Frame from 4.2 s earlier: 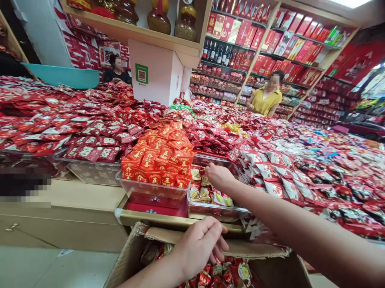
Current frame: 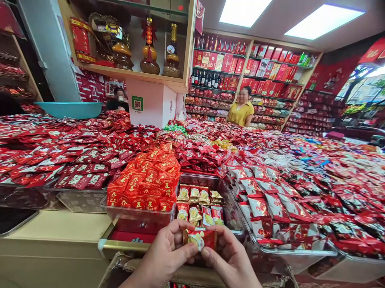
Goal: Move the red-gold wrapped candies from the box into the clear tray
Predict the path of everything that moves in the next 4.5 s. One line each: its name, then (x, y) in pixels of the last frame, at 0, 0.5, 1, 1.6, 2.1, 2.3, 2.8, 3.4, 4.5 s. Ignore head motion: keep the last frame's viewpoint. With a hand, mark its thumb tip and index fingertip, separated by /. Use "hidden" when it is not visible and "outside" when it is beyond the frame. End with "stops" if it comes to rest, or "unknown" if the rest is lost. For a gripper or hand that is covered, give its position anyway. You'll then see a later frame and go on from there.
red-gold wrapped candy: (200, 240) (204, 256) (204, 244) (201, 212) (193, 213) (193, 215) hidden hidden hidden
left hand: (200, 243)/(195, 233) (207, 277)/(203, 250) (207, 259)/(193, 256) (195, 272)/(197, 271) (193, 278)/(199, 270) (194, 277)/(200, 270) (195, 278)/(201, 273) (195, 275)/(201, 271) (192, 277)/(198, 271)
right hand: (207, 249)/(207, 232) (211, 266)/(211, 244) (214, 249)/(223, 246) (206, 206)/(204, 205) (199, 209)/(198, 207) (200, 209)/(199, 208) (188, 224)/(186, 212) (193, 220)/(193, 213) (196, 222)/(193, 212)

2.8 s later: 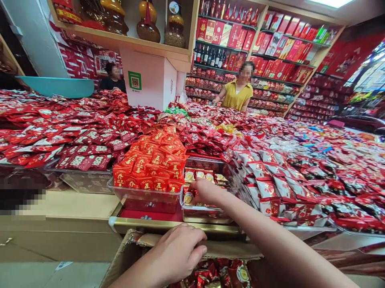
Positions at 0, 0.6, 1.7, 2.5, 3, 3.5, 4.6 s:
right hand: (194, 204)/(191, 193) (199, 200)/(198, 194) (201, 202)/(197, 193) (203, 204)/(200, 194) (200, 204)/(202, 193) (201, 206)/(200, 190) (201, 194)/(203, 188)

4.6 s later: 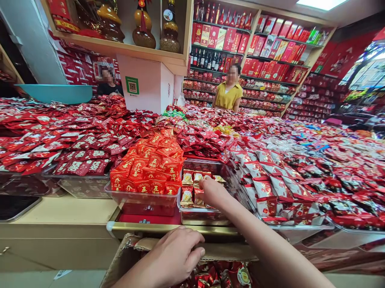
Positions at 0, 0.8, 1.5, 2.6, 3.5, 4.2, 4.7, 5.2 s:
red-gold wrapped candy: hidden hidden (213, 237) (222, 258) (205, 198) (202, 198) stops
left hand: (202, 250)/(206, 244) (208, 243)/(214, 241) (218, 247)/(215, 216) (228, 272)/(218, 243) outside/(232, 287) outside outside outside
right hand: (199, 196)/(201, 190) outside (220, 230)/(220, 231) (233, 275)/(216, 252) (200, 197)/(200, 199) (198, 208)/(193, 212) (213, 253)/(206, 260) unknown

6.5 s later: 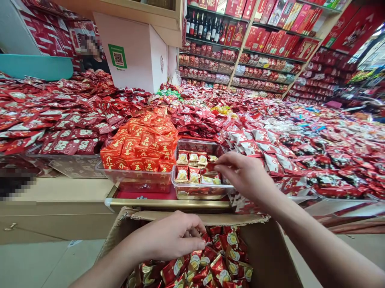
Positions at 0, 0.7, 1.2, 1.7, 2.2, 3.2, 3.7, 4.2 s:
red-gold wrapped candy: (211, 169) (203, 176) (206, 180) (205, 180) (204, 179) (203, 178) (204, 177) (207, 177)
right hand: (219, 169)/(217, 170) (202, 180)/(200, 179) (209, 178)/(205, 180) (202, 181)/(200, 179) (202, 184)/(200, 181) (209, 181)/(205, 180) (213, 184)/(211, 182) (212, 177)/(205, 177)

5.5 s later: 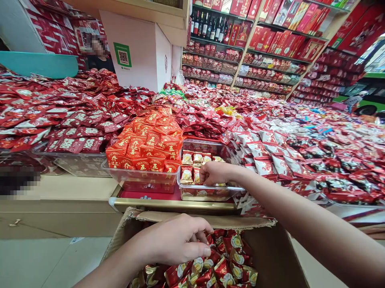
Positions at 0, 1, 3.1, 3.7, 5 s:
red-gold wrapped candy: hidden hidden hidden (239, 232) (210, 176)
red-gold wrapped candy: hidden hidden hidden (213, 276) (196, 282)
left hand: (212, 251)/(217, 239) (211, 253)/(217, 239) (198, 258)/(198, 265) (235, 259)/(222, 248) (214, 266)/(218, 260)
right hand: (207, 185)/(202, 186) (196, 184)/(192, 186) (219, 253)/(217, 261) (255, 225)/(257, 228) (216, 183)/(214, 184)

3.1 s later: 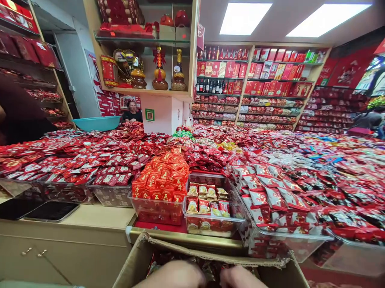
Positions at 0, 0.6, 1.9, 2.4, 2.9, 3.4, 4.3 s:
red-gold wrapped candy: hidden (236, 257) (214, 205) (214, 206) (213, 206) (214, 206) hidden
red-gold wrapped candy: hidden outside outside outside outside outside (203, 215)
left hand: outside (227, 274)/(221, 272) outside outside outside outside (208, 220)/(210, 214)
right hand: outside (249, 249)/(254, 256) (219, 212)/(217, 212) (217, 210)/(215, 211) (218, 212)/(216, 213) (219, 213)/(216, 213) (207, 217)/(214, 217)

